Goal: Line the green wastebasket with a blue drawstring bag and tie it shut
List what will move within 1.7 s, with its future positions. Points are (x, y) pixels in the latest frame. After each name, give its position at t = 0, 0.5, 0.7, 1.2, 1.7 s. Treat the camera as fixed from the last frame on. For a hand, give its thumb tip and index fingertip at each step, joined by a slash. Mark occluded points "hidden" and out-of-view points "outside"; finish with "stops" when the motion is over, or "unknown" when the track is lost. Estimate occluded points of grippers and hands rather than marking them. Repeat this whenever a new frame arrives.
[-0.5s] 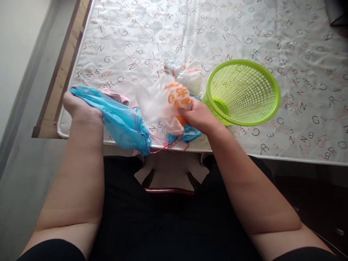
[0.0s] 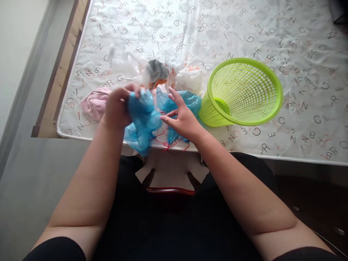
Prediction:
blue drawstring bag: (142, 120) (171, 98) (170, 100) (140, 95) (156, 97)
left hand: (135, 88)/(138, 96) (162, 97)/(162, 96) (171, 117)/(172, 108) (136, 86)/(143, 83) (158, 106)/(147, 90)
right hand: (161, 118)/(165, 91) (176, 91)/(173, 81) (179, 91)/(179, 79) (160, 125)/(159, 108) (158, 125)/(160, 115)

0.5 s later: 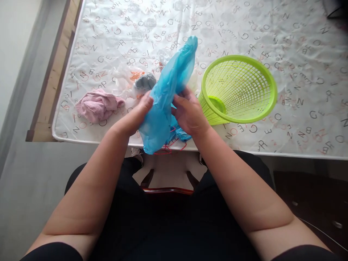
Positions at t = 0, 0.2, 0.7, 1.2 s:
blue drawstring bag: (165, 98) (164, 100) (133, 96) (151, 97)
left hand: (156, 97)/(157, 96) (166, 117)/(167, 108) (129, 87)/(136, 83) (153, 106)/(142, 91)
right hand: (168, 91)/(166, 81) (172, 91)/(172, 79) (155, 125)/(154, 108) (153, 126)/(156, 115)

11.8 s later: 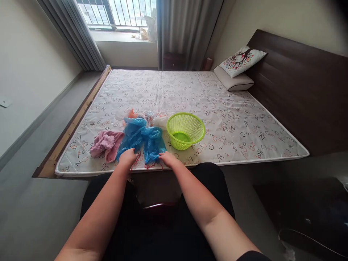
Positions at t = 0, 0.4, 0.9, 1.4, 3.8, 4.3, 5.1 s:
blue drawstring bag: (153, 144) (153, 145) (157, 141) (154, 141) (187, 137) (180, 151) (183, 151)
left hand: (138, 155)/(136, 152) (150, 139)/(149, 138) (149, 133)/(149, 133) (144, 132)/(144, 128) (184, 143)/(183, 137) (167, 140)/(169, 137) (159, 143)/(157, 136)
right hand: (158, 158)/(160, 157) (162, 137)/(161, 132) (167, 124)/(169, 119) (161, 132)/(161, 130) unknown

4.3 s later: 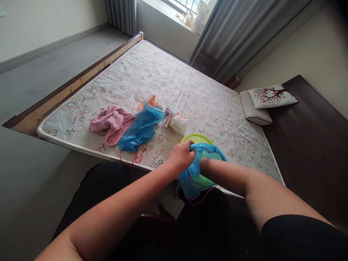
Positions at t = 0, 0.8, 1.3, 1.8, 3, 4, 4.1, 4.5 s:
blue drawstring bag: (198, 167) (196, 166) (198, 167) (195, 161) (178, 158) (181, 159) (183, 158) (181, 153)
green mesh wastebasket: (199, 152) (199, 152) (199, 152) (199, 152) (199, 152) (179, 156) (179, 155) (178, 150)
left hand: (191, 150)/(194, 148) (177, 147)/(176, 138) (181, 149)/(175, 143) (170, 141)/(173, 139) (162, 135)/(163, 134) (169, 158)/(162, 149) (169, 160)/(163, 149) (159, 165)/(160, 152)

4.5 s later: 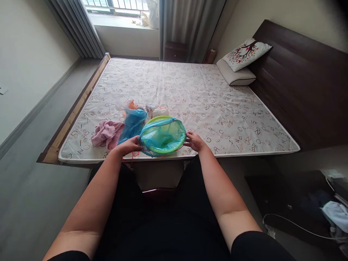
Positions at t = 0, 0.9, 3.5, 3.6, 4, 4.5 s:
blue drawstring bag: (163, 136) (160, 137) (159, 127) stops
green mesh wastebasket: (163, 136) (161, 136) (142, 127) (142, 127) (139, 127) (142, 128)
white and orange plastic bag: (159, 111) (159, 111) (159, 111) (159, 111) (163, 107) (170, 102)
left hand: (146, 150)/(146, 142) (145, 122)/(143, 123) (140, 127)/(142, 124) stops
right hand: (184, 133)/(186, 134) (178, 136)/(176, 127) (151, 118)/(150, 118) (156, 107)/(155, 107) unknown

